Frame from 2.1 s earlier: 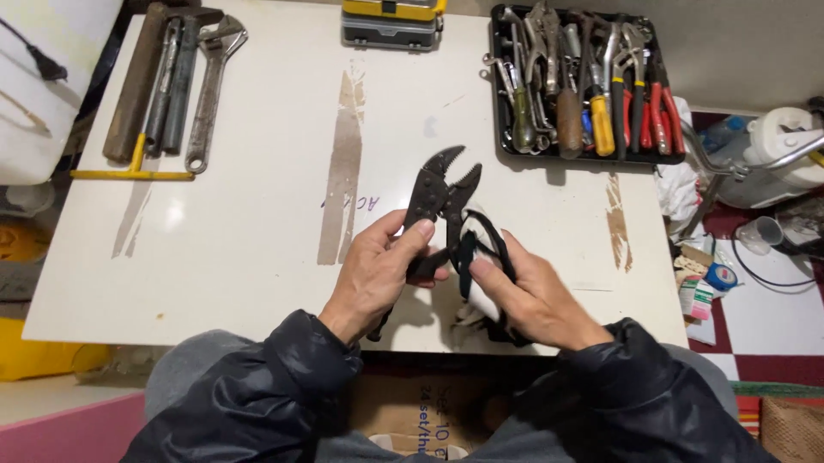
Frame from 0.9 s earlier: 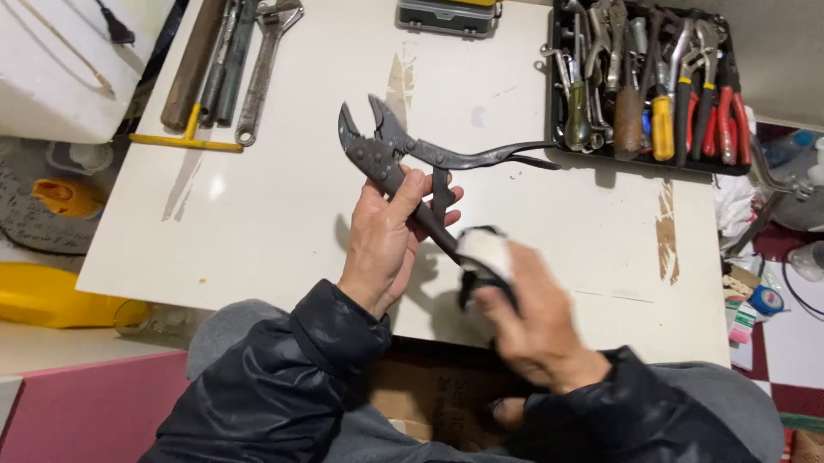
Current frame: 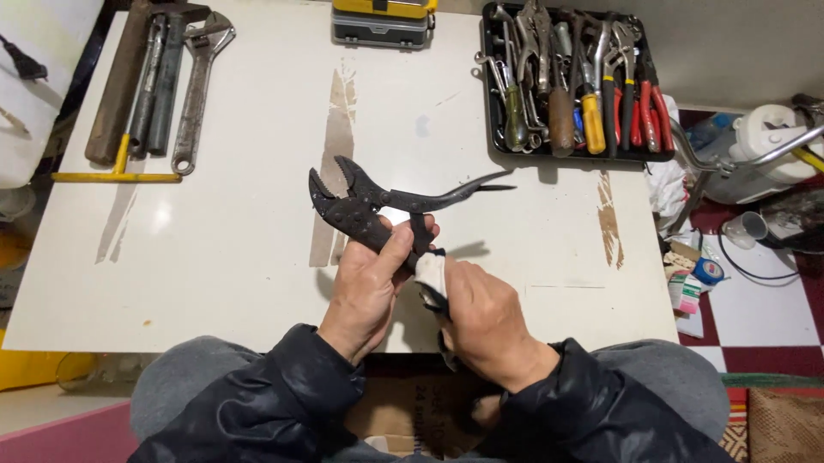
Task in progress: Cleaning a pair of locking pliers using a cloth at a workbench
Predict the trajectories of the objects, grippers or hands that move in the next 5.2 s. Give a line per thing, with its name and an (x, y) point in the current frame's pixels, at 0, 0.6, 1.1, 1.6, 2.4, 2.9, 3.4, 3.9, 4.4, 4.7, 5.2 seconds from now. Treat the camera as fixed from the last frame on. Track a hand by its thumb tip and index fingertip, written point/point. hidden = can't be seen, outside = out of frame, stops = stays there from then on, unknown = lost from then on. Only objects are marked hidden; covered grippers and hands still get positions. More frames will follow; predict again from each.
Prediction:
black locking pliers: (393, 221) (415, 225) (412, 228) (402, 225) (360, 203) (362, 207) (346, 206) (357, 208) (356, 205) (371, 217) (361, 217)
black and white striped cloth: (434, 286) (473, 361) (506, 367) (459, 305) (437, 340) (411, 336) (399, 305) (410, 303) (392, 275) (414, 310) (400, 295)
left hand: (406, 229)/(398, 227) (423, 232)/(443, 225) (418, 238)/(440, 234) (413, 228)/(427, 223) (363, 199)/(370, 182) (364, 200)/(371, 184) (341, 195)/(347, 182) (344, 199)/(357, 184) (363, 207)/(380, 193) (380, 216)/(392, 207) (376, 205)/(394, 229)
right hand: (441, 287)/(441, 274) (432, 304)/(440, 292) (438, 317)/(440, 332) (421, 305)/(434, 286) (466, 263)/(445, 268) (456, 243)/(443, 234) (459, 242)/(456, 239) (468, 258)/(468, 241) (446, 283)/(440, 236) (437, 287)/(439, 275) (473, 257)/(525, 159)

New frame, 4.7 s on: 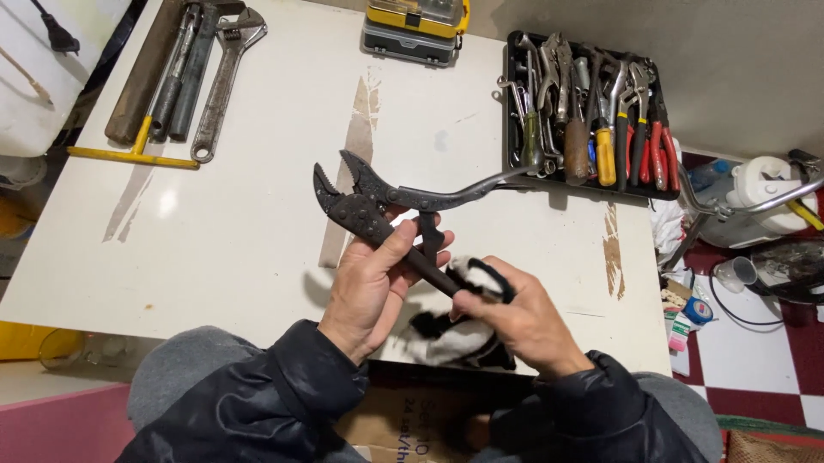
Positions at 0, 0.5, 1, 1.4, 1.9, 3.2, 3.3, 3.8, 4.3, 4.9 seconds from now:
black locking pliers: (399, 225) (391, 224) (402, 240) (405, 237) (388, 235) (364, 222) (363, 222) (367, 230) (364, 233) (377, 232)
black and white striped cloth: (466, 322) (452, 306) stops
left hand: (409, 225)/(419, 217) (408, 214)/(420, 239) (434, 246)/(456, 246) (418, 233)/(450, 230) (406, 219)/(434, 231) (376, 202)/(403, 202) (374, 205)/(401, 204) (383, 208)/(408, 208) (377, 208)/(403, 213) (393, 213)/(409, 225)
right hand: (455, 300)/(455, 290) (494, 275)/(551, 185) (502, 286)/(486, 268) (465, 296)/(454, 290) (486, 269)/(491, 243) (449, 318)/(421, 323) (425, 326)/(388, 342) (400, 345)/(429, 352) (407, 344)/(412, 358) (428, 325)/(419, 291)

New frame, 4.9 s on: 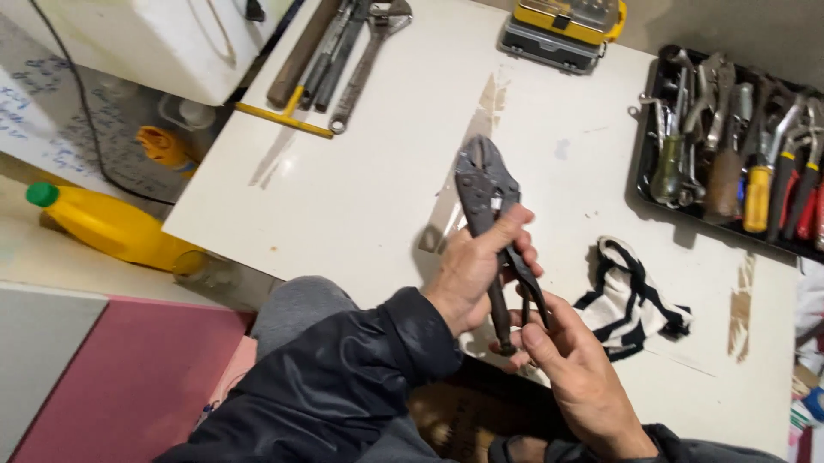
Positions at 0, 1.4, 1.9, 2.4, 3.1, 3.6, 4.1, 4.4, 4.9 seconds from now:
black locking pliers: (496, 225) (522, 226) (538, 246) (530, 247) (517, 204) (495, 206) (497, 225) (513, 219) (499, 230)
black and white striped cloth: (628, 302) (631, 290) (572, 288) (570, 286) (521, 313) (517, 278) (528, 273) (535, 309) (517, 297)
left hand: (524, 208)/(532, 224) (510, 215)/(541, 225) (517, 229)/(554, 267) (531, 228)/(559, 237) (523, 227)/(526, 222) (499, 212)/(510, 211) (517, 232)/(515, 245) (529, 232)/(542, 229) (516, 234)/(527, 235)
right hand: (526, 327)/(518, 293) (611, 280)/(633, 265) (552, 231)/(564, 197) (544, 240)/(545, 218) (519, 268)/(521, 248) (506, 298)/(534, 274) (528, 318)/(534, 286) (523, 309)/(544, 301) (515, 315)/(531, 292)

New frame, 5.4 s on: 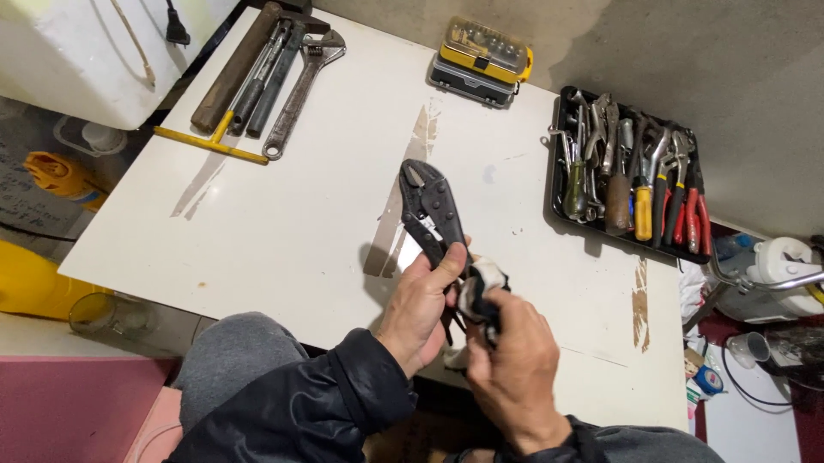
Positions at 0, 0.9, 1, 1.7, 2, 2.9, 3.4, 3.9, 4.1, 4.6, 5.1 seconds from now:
black locking pliers: (443, 244) (446, 242) (451, 242) (453, 246) (445, 249) (452, 250) (454, 250) (454, 253) (456, 254) (451, 251) (480, 283)
black and white striped cloth: (479, 298) (484, 336) (487, 366) (488, 365) (484, 308) (482, 312) (484, 357) (490, 341) (490, 363) (528, 323) (499, 309)
left hand: (460, 244)/(472, 243) (461, 247)/(475, 248) (462, 246)/(479, 246) (466, 249)/(477, 254) (462, 249)/(472, 255) (470, 254)/(482, 253) (471, 252)/(481, 258) (470, 255)/(484, 255) (469, 254)/(484, 257) (464, 251)/(477, 256) (467, 270)/(488, 282)
right hand: (482, 328)/(485, 302) (473, 325)/(486, 311) (485, 321)/(493, 275) (486, 327)/(492, 302) (484, 347)/(489, 304) (478, 334)/(494, 308) (484, 324)/(495, 299) (486, 326)/(496, 309) (497, 319)/(496, 298) (534, 312)/(539, 298) (502, 275)/(506, 250)

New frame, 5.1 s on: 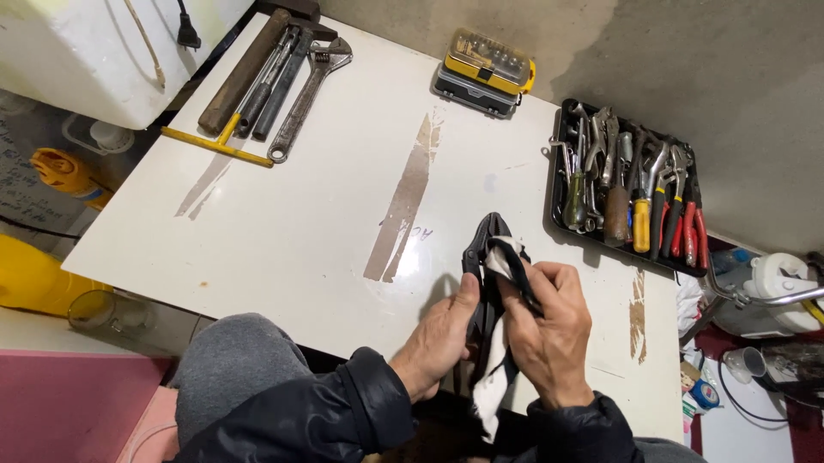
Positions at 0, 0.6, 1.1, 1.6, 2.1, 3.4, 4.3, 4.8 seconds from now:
black locking pliers: (482, 289) (491, 297) (478, 293) (484, 294) (488, 323) (476, 312) stops
black and white striped cloth: (500, 315) (513, 294) (492, 305) (488, 298) (508, 269) (489, 293) (515, 257) (487, 288)
left hand: (469, 276)/(489, 288) (481, 279)/(518, 333) (462, 263)/(509, 309) (468, 262)/(491, 286) (491, 288)/(515, 341) (494, 293)/(506, 323) (510, 317)/(502, 342) (498, 295)/(516, 316)
right hand: (504, 281)/(508, 257) (531, 257)/(535, 237) (467, 348)/(487, 291) (476, 339)/(489, 287) (493, 297)/(512, 268) (484, 333)/(486, 299) (513, 261)/(522, 238) (486, 318)/(496, 292)

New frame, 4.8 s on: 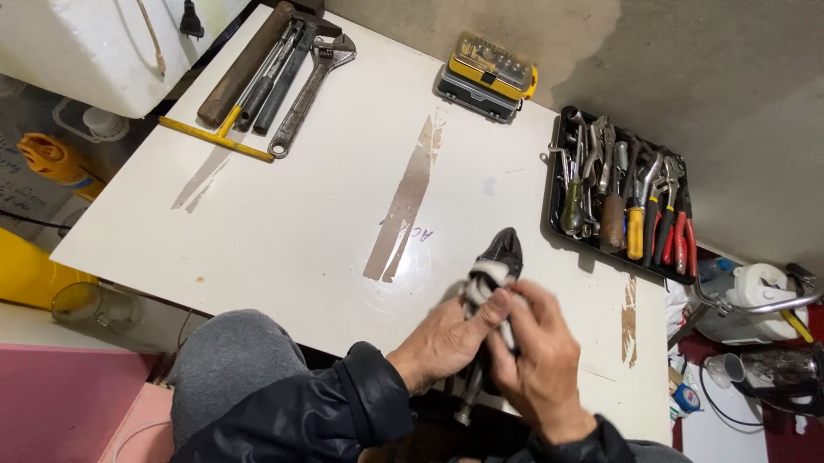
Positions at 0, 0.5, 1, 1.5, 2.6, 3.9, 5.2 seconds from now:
black locking pliers: (487, 311) (478, 300) (479, 309) (483, 320) (494, 312) (490, 320) (496, 325)
black and white striped cloth: (489, 289) (476, 320) (486, 284) (507, 266) (551, 286) (518, 261) (545, 271)
left hand: (506, 297)/(519, 318) (496, 292)/(477, 332) (496, 285)/(504, 314) (501, 305)/(510, 316) (502, 308)/(506, 317) (508, 346)/(497, 325) (516, 365)/(508, 314)
right hand: (488, 319)/(498, 293) (483, 342)/(490, 324) (489, 315)/(497, 306) (496, 301)/(512, 280) (546, 288)/(547, 269) (508, 271)/(517, 240) (546, 257)/(531, 249)

